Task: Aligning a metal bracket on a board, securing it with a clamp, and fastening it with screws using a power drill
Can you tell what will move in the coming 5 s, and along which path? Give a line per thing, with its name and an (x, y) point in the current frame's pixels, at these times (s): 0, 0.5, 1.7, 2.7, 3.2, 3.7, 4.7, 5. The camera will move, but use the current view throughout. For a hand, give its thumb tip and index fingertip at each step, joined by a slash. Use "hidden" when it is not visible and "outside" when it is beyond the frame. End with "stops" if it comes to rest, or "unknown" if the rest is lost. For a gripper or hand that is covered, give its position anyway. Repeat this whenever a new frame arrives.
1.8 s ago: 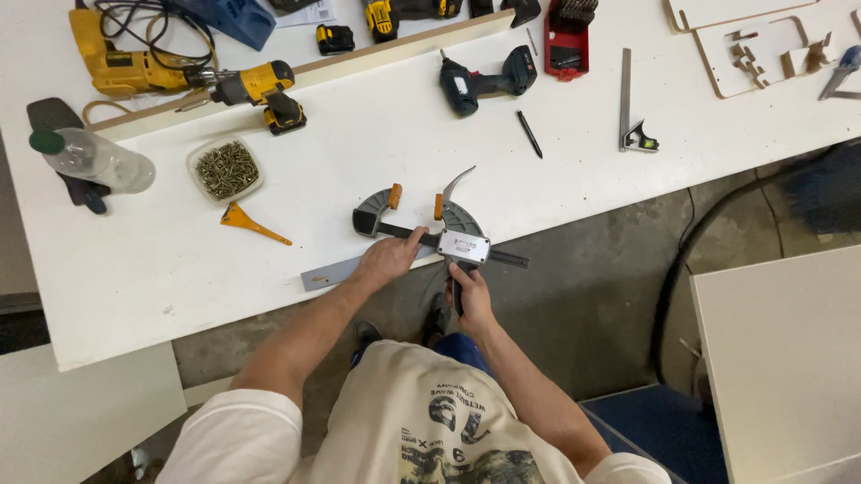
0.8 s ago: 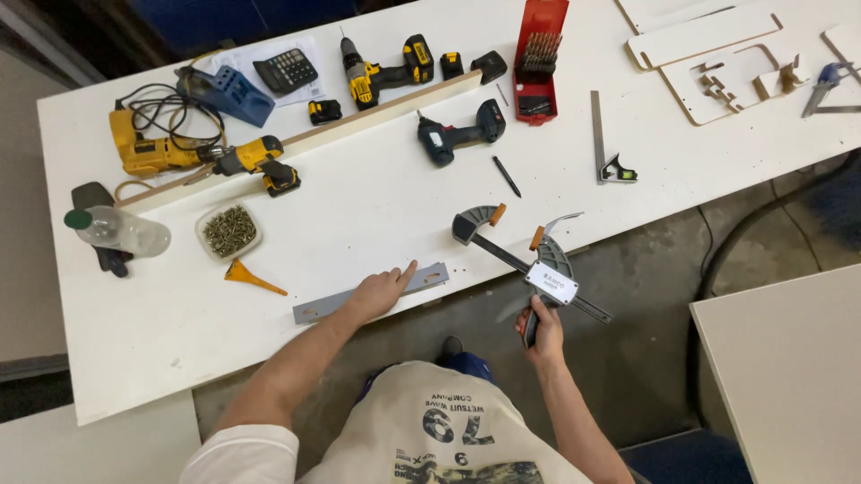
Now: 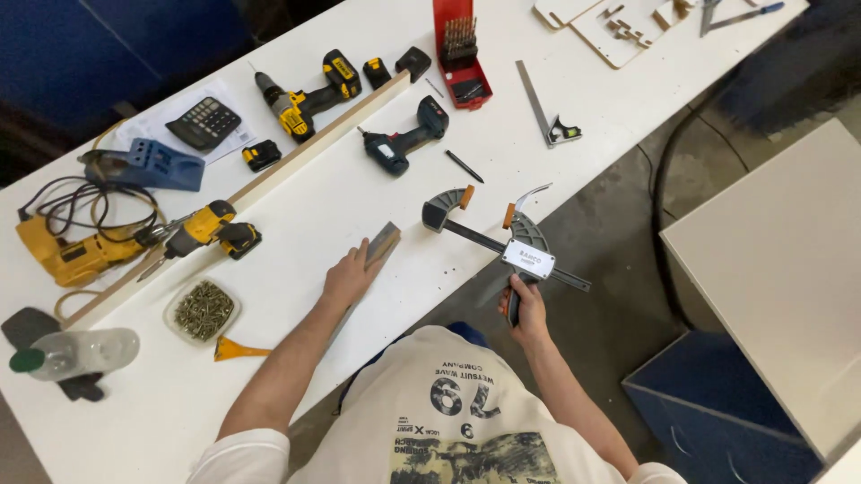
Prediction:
grey bar clamp with orange pads: (515, 251) (507, 265) (489, 264) (516, 193) stops
grey slotted metal bracket: (361, 276) (350, 222) (335, 267) (335, 267) (335, 267) (337, 272) (375, 345) (377, 349)
small white board with brown edge: (383, 250) (349, 315) (349, 315) (363, 302) (372, 321) (391, 331) stops
left hand: (379, 263)/(365, 242) (361, 232)/(348, 212) (470, 278)/(449, 256) (372, 306)/(368, 292) (390, 309)/(376, 303) (338, 287)/(325, 266) (373, 355)/(372, 328) (377, 356)/(373, 332)
right hand: (514, 276)/(516, 281) (505, 291)/(507, 297) (490, 290)/(493, 299) (526, 201)/(531, 224) (511, 202)/(540, 220) (484, 265)/(483, 259) (434, 293)/(441, 288) (435, 297)/(443, 294)

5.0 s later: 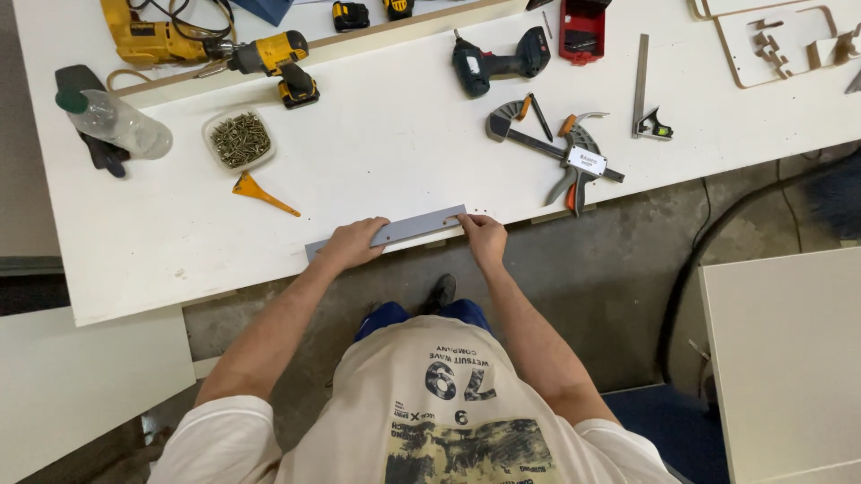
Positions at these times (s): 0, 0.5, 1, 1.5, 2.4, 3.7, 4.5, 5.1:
grey bar clamp with orange pads: (573, 157) (573, 157) (573, 157) (573, 155) (523, 262) (419, 263) stops
grey slotted metal bracket: (389, 233) (392, 234) (384, 237) (391, 232) (391, 232) (407, 231) stops
left hand: (381, 248)/(387, 225) (394, 247)/(398, 224) (407, 244)/(426, 226) (408, 246)/(427, 228) (407, 247)/(417, 221) (413, 247)/(423, 218) (412, 246)/(425, 215) (411, 247)/(431, 223)
right hand: (459, 217)/(467, 220) (458, 226)/(464, 231) (455, 225)/(463, 227) (554, 180)/(592, 183) (532, 292)/(543, 283) (420, 292)/(431, 278) (422, 296)/(428, 285) (420, 292)/(432, 288)

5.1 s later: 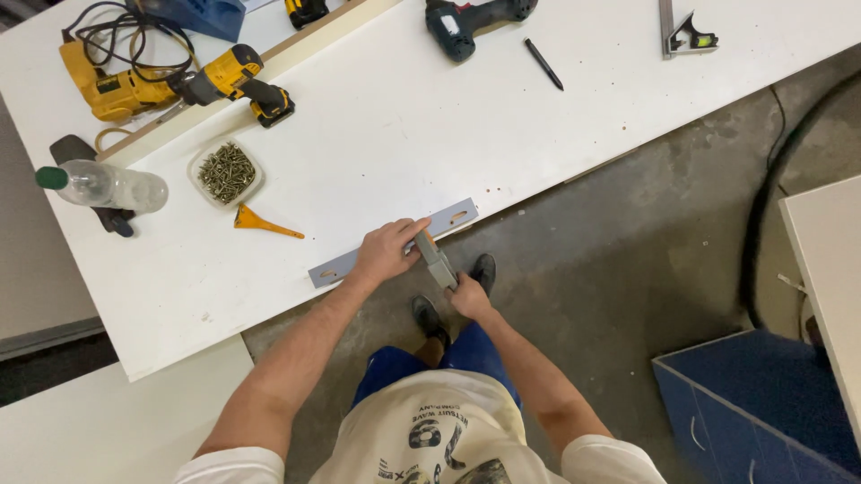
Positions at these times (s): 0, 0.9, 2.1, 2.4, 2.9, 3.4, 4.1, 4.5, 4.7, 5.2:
left hand: (416, 250)/(430, 221) (416, 250)/(417, 209) (418, 254)/(416, 227) (416, 253)/(415, 225) (328, 289)/(326, 265) (327, 289)/(327, 265) (400, 255)/(398, 230) (408, 251)/(407, 227) stops
right hand: (442, 291)/(455, 283) (447, 297)/(449, 280) (479, 245)/(485, 219) (470, 225)/(455, 204) (469, 224)/(456, 203) (465, 225)/(454, 204) (434, 241)/(420, 217) (424, 245)/(420, 223) stops

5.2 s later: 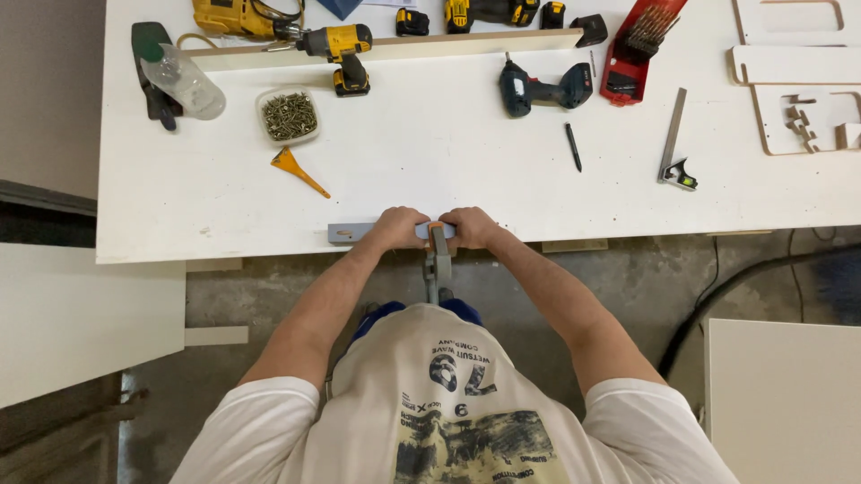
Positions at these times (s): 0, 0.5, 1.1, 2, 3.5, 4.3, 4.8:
left hand: (424, 244)/(431, 227) (426, 245)/(427, 222) (356, 249)/(355, 227) (337, 243)/(332, 241) (335, 242)/(330, 243) (339, 243)/(330, 241) (344, 248)/(329, 245)
right hand: (440, 245)/(439, 226) (446, 244)/(443, 223) (482, 254)/(496, 222) (483, 236)/(489, 239) stops

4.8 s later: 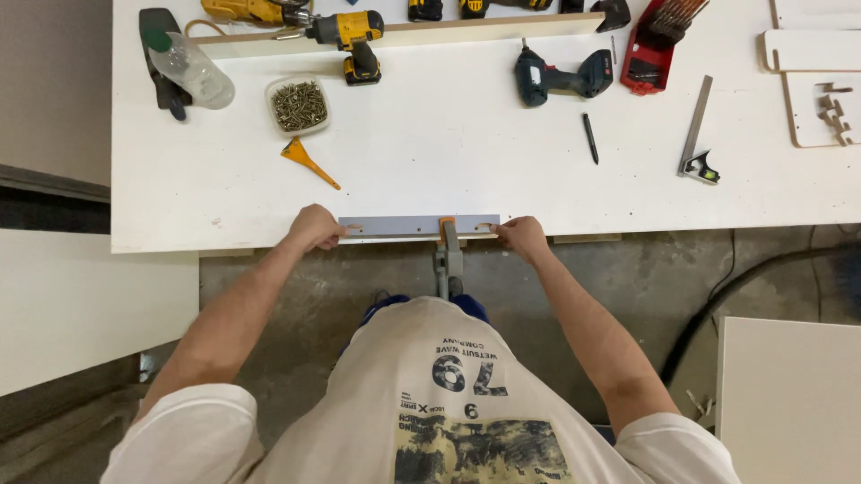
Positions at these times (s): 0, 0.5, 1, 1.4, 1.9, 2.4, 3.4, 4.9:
left hand: (353, 235)/(338, 232) (353, 230)/(339, 230) (356, 226)/(338, 228) (352, 227)/(337, 230) (343, 240)/(358, 215) (346, 234)/(354, 211) (428, 233)/(427, 214) (416, 233)/(421, 213)
right hand: (493, 228)/(502, 231) (494, 226)/(499, 229) (494, 227)/(500, 231) (493, 229)/(499, 233) (492, 233)/(487, 209) (495, 232)/(487, 209) (452, 228)/(456, 212) (458, 233)/(449, 208)

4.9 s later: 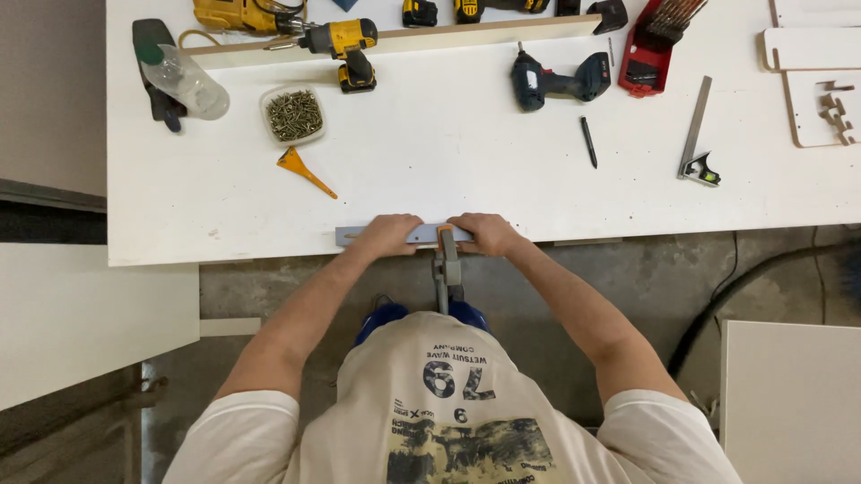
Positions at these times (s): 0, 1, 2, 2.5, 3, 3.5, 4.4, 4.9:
left hand: (414, 248)/(420, 227) (347, 251)/(340, 229) (440, 253)/(440, 230) (440, 252)/(443, 229) (440, 251)/(444, 227) (383, 251)/(384, 230) (350, 243)/(344, 246) (353, 244)/(337, 246)
right hand: (457, 247)/(447, 222) (492, 245)/(492, 219) (451, 250)/(446, 228) (456, 248)/(449, 230) (452, 249)/(449, 230) (495, 243)/(484, 220) (492, 235)/(497, 241) (424, 301)/(445, 296)

